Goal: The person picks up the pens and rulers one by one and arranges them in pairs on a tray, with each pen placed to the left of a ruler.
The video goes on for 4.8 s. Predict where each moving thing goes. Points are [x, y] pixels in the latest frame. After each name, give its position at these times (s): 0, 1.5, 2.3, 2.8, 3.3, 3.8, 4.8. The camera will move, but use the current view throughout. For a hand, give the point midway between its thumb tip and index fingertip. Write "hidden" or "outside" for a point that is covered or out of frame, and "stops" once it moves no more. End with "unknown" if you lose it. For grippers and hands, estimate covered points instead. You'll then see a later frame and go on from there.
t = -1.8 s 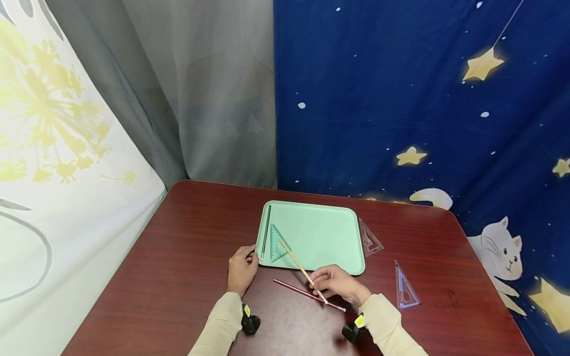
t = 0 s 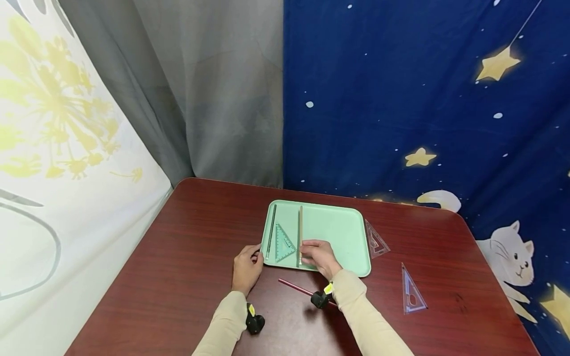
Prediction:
right hand: [295, 248] [293, 247] [298, 246] [313, 245] [329, 245] [343, 242] [373, 240]

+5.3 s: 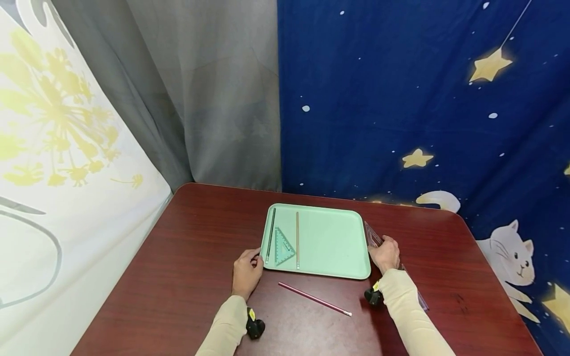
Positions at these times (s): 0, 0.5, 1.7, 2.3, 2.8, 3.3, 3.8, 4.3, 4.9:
clear triangle ruler: [373, 236] [372, 236] [375, 243] [379, 241] [374, 236] [361, 236] [349, 240] [337, 243] [325, 244]
right hand: [374, 243] [371, 243] [378, 246] [384, 241] [379, 236] [367, 236] [352, 238] [340, 240] [328, 242]

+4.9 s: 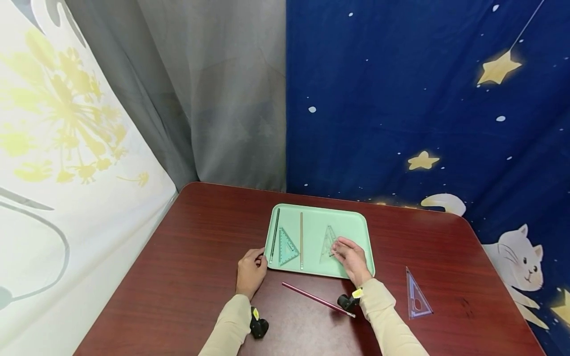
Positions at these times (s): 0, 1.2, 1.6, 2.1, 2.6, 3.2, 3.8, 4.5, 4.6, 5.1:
right hand: [332, 243] [319, 245] [323, 243] [333, 244] [343, 246] [346, 257] [345, 268] [334, 292] [332, 294] [326, 305]

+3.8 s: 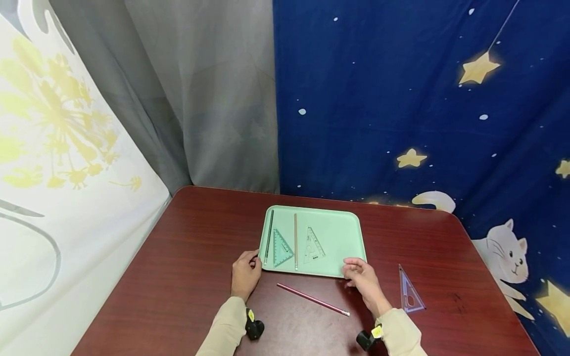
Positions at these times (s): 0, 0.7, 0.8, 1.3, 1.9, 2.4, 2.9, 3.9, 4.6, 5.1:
red pencil: [313, 300] [313, 300] [313, 300] [313, 300] [314, 296] [314, 296] [314, 295] [309, 301] [317, 275] [331, 259]
right hand: [339, 267] [328, 291] [327, 293] [320, 304] [321, 306] [323, 304] [321, 303] [317, 307] [323, 289] [328, 270]

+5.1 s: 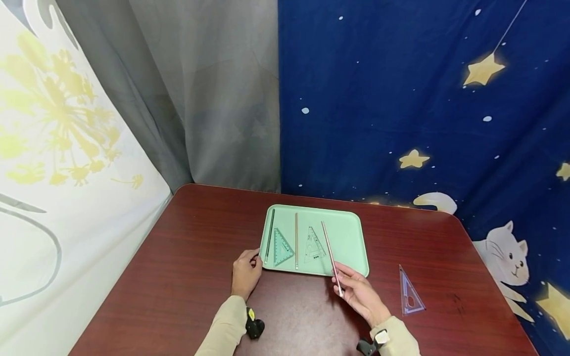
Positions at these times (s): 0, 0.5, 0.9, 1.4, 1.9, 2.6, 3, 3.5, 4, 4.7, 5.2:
red pencil: [332, 259] [338, 248] [338, 242] [335, 243] stops
right hand: [329, 269] [333, 256] [334, 251] [331, 250] [330, 253] [328, 253] [328, 254] [334, 254] [347, 256] [364, 258] [376, 267]

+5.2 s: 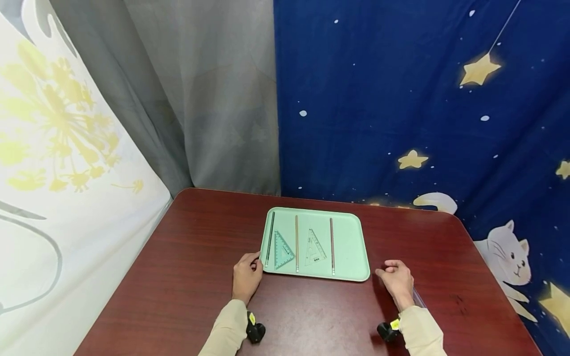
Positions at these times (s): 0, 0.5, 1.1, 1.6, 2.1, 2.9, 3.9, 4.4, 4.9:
purple triangle ruler: [419, 299] [413, 294] [407, 289] [403, 297] [397, 297] [383, 279] [357, 255] [351, 254] [348, 253]
right hand: [377, 268] [391, 276] [402, 287] [400, 288] [395, 287] [385, 271] [358, 248] [352, 247] [349, 246]

